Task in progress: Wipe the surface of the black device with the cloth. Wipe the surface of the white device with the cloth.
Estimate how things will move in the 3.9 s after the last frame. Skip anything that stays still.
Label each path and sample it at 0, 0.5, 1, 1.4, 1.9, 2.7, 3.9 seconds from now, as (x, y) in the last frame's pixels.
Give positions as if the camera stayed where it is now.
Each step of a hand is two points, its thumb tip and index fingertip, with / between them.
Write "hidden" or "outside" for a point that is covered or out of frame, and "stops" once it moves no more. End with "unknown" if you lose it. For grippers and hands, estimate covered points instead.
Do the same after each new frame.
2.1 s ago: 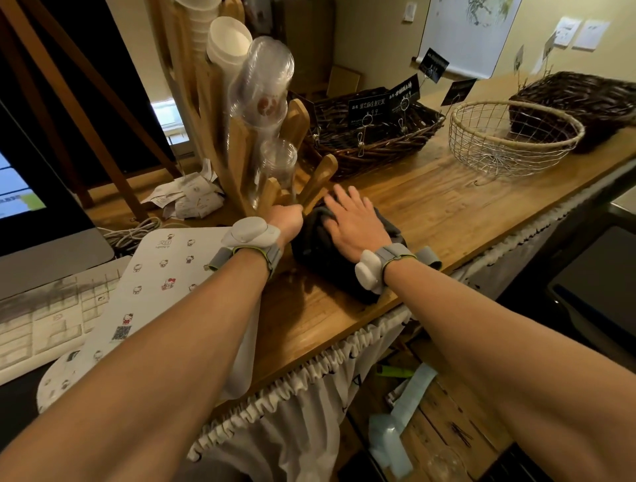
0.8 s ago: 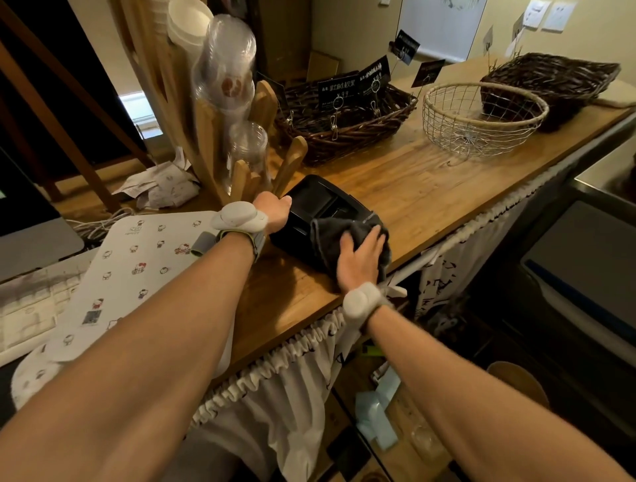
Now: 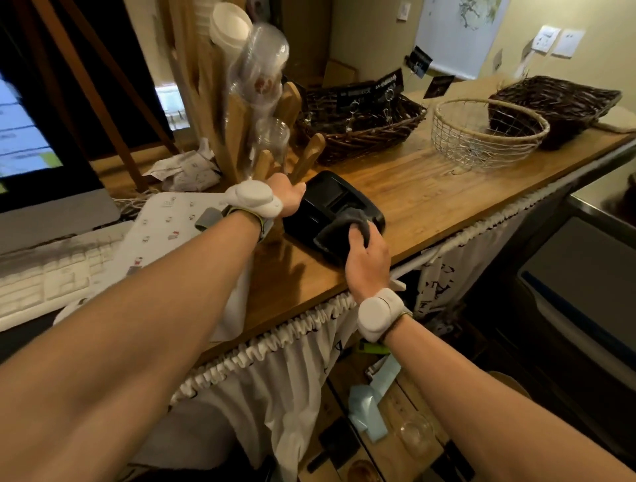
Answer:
dark gray cloth: (345, 231) (189, 218) (171, 216) (170, 222) (179, 238) (164, 247) (177, 243)
left hand: (300, 180)/(286, 197) (148, 159)/(160, 181) (142, 167)/(158, 185) (124, 161)/(145, 189) (97, 149)/(122, 174) (86, 141)/(136, 174) (114, 162)/(149, 186)
right hand: (355, 223)/(344, 219) (153, 248)/(157, 210) (132, 234)/(131, 209) (134, 230)/(127, 209) (147, 218)/(158, 196) (151, 222)/(131, 209) (151, 225)/(154, 201)

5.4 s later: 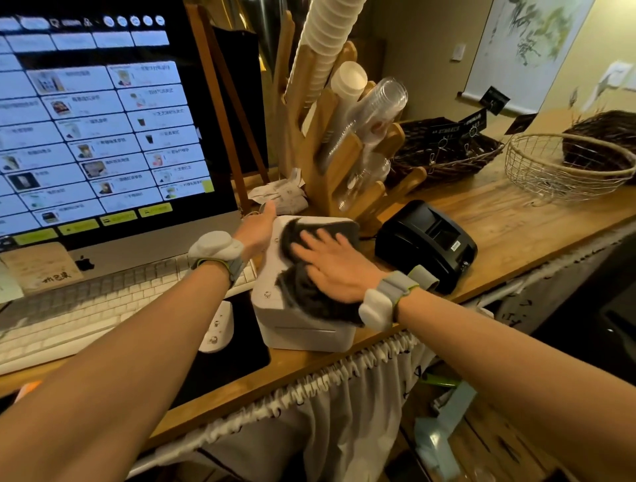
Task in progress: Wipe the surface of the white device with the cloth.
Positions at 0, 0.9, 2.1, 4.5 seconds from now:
dark gray cloth: (316, 270) (288, 283) (318, 258) (349, 287)
left hand: (271, 198)/(276, 227) (270, 199)/(270, 216) (281, 223)/(279, 213) (281, 223)/(281, 216)
right hand: (307, 259)/(297, 238) (258, 278)/(245, 262) (307, 243)/(298, 227) (357, 271)/(345, 265)

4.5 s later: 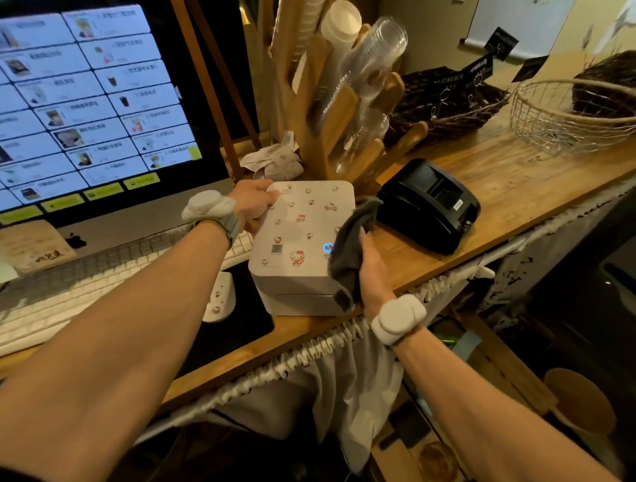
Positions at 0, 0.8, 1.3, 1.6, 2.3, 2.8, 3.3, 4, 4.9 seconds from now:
dark gray cloth: (350, 250) (345, 223) (329, 232) (319, 237) (295, 252) (286, 262) (228, 203) (265, 193) (260, 204)
left hand: (277, 189)/(276, 181) (275, 187)/(274, 180) (277, 188)/(274, 179) (275, 187)/(273, 178) (279, 194)/(273, 181) (252, 184)/(250, 200) (223, 185)/(220, 189) (264, 194)/(276, 200) (253, 189)/(277, 210)
right hand: (357, 233)/(345, 228) (352, 212)/(343, 205) unknown

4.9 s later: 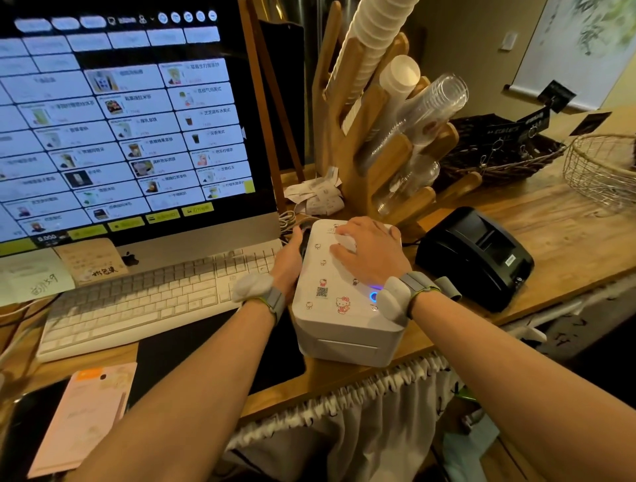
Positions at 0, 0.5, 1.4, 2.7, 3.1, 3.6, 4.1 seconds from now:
dark gray cloth: (304, 241) (302, 230) (280, 280) (299, 233) (302, 229) (312, 238) (348, 214)
white printer with cartoon stickers: (348, 290) (348, 290) (348, 290) (348, 290) (350, 289) (352, 305) (353, 306)
left hand: (299, 227)/(320, 249) (289, 218)/(324, 232) (298, 282)/(311, 281) (303, 235)/(317, 249) (313, 231)/(324, 239) (311, 232)/(317, 244) (325, 184)/(329, 192)
right hand: (330, 242)/(335, 230) (330, 242)/(334, 230) (332, 241)/(336, 232) (333, 241)/(334, 231) (331, 243)/(338, 227) (335, 232)/(348, 234) (355, 205)/(347, 197)

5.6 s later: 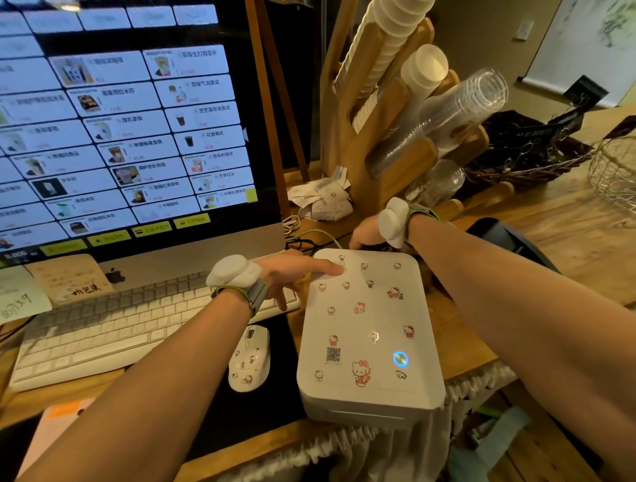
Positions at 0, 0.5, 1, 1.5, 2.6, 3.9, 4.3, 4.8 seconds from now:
dark gray cloth: (378, 247) (373, 247) (364, 246) (348, 236) (355, 260) (334, 368) (335, 387) (334, 385)
white printer with cartoon stickers: (368, 335) (368, 335) (368, 335) (368, 335) (372, 303) stops
left hand: (342, 270)/(324, 275) (343, 270)/(320, 274) (344, 269)/(315, 266) (342, 270)/(313, 266) (359, 244)/(332, 253) (351, 281)/(353, 256) stops
right hand: (346, 250)/(352, 255) (343, 248)/(349, 253) (344, 253)/(347, 255) (346, 228)/(346, 232) (366, 214)/(381, 227) (337, 379)/(345, 353) (340, 394)/(346, 381) (337, 382)/(341, 363)

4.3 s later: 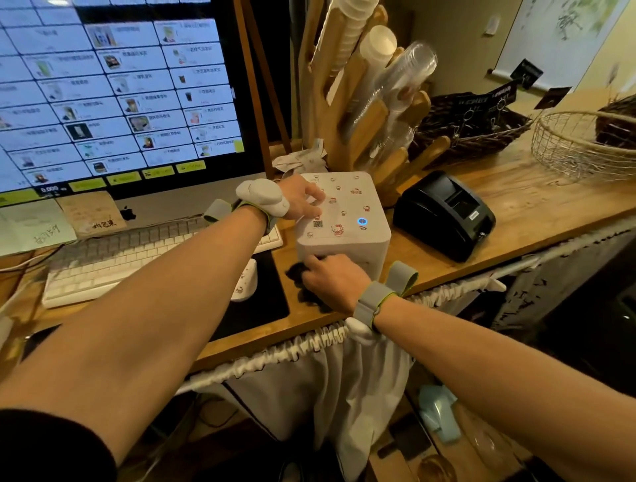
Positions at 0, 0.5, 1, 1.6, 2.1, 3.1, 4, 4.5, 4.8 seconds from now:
dark gray cloth: (306, 283) (306, 283) (326, 281) (349, 284) (354, 277) (307, 292) (351, 210) (372, 206) (378, 209)
white printer with cartoon stickers: (340, 225) (340, 225) (340, 225) (340, 225) (340, 225) (340, 225) (340, 227) (353, 234) (362, 237)
left hand: (320, 210)/(323, 195) (320, 211)/(322, 195) (320, 210)/(324, 195) (320, 210)/(324, 196) (319, 210)/(324, 195) (320, 210)/(324, 195) (310, 195)/(297, 220) (313, 224)/(313, 238) (326, 231)/(325, 243)
right hand: (311, 288)/(315, 278) (308, 280)/(311, 267) (336, 273)/(335, 263) (351, 272)/(349, 259) (364, 271)/(364, 258) (319, 287)/(320, 280) (348, 204)/(362, 186) (366, 197)/(373, 207) (371, 200)/(380, 209)

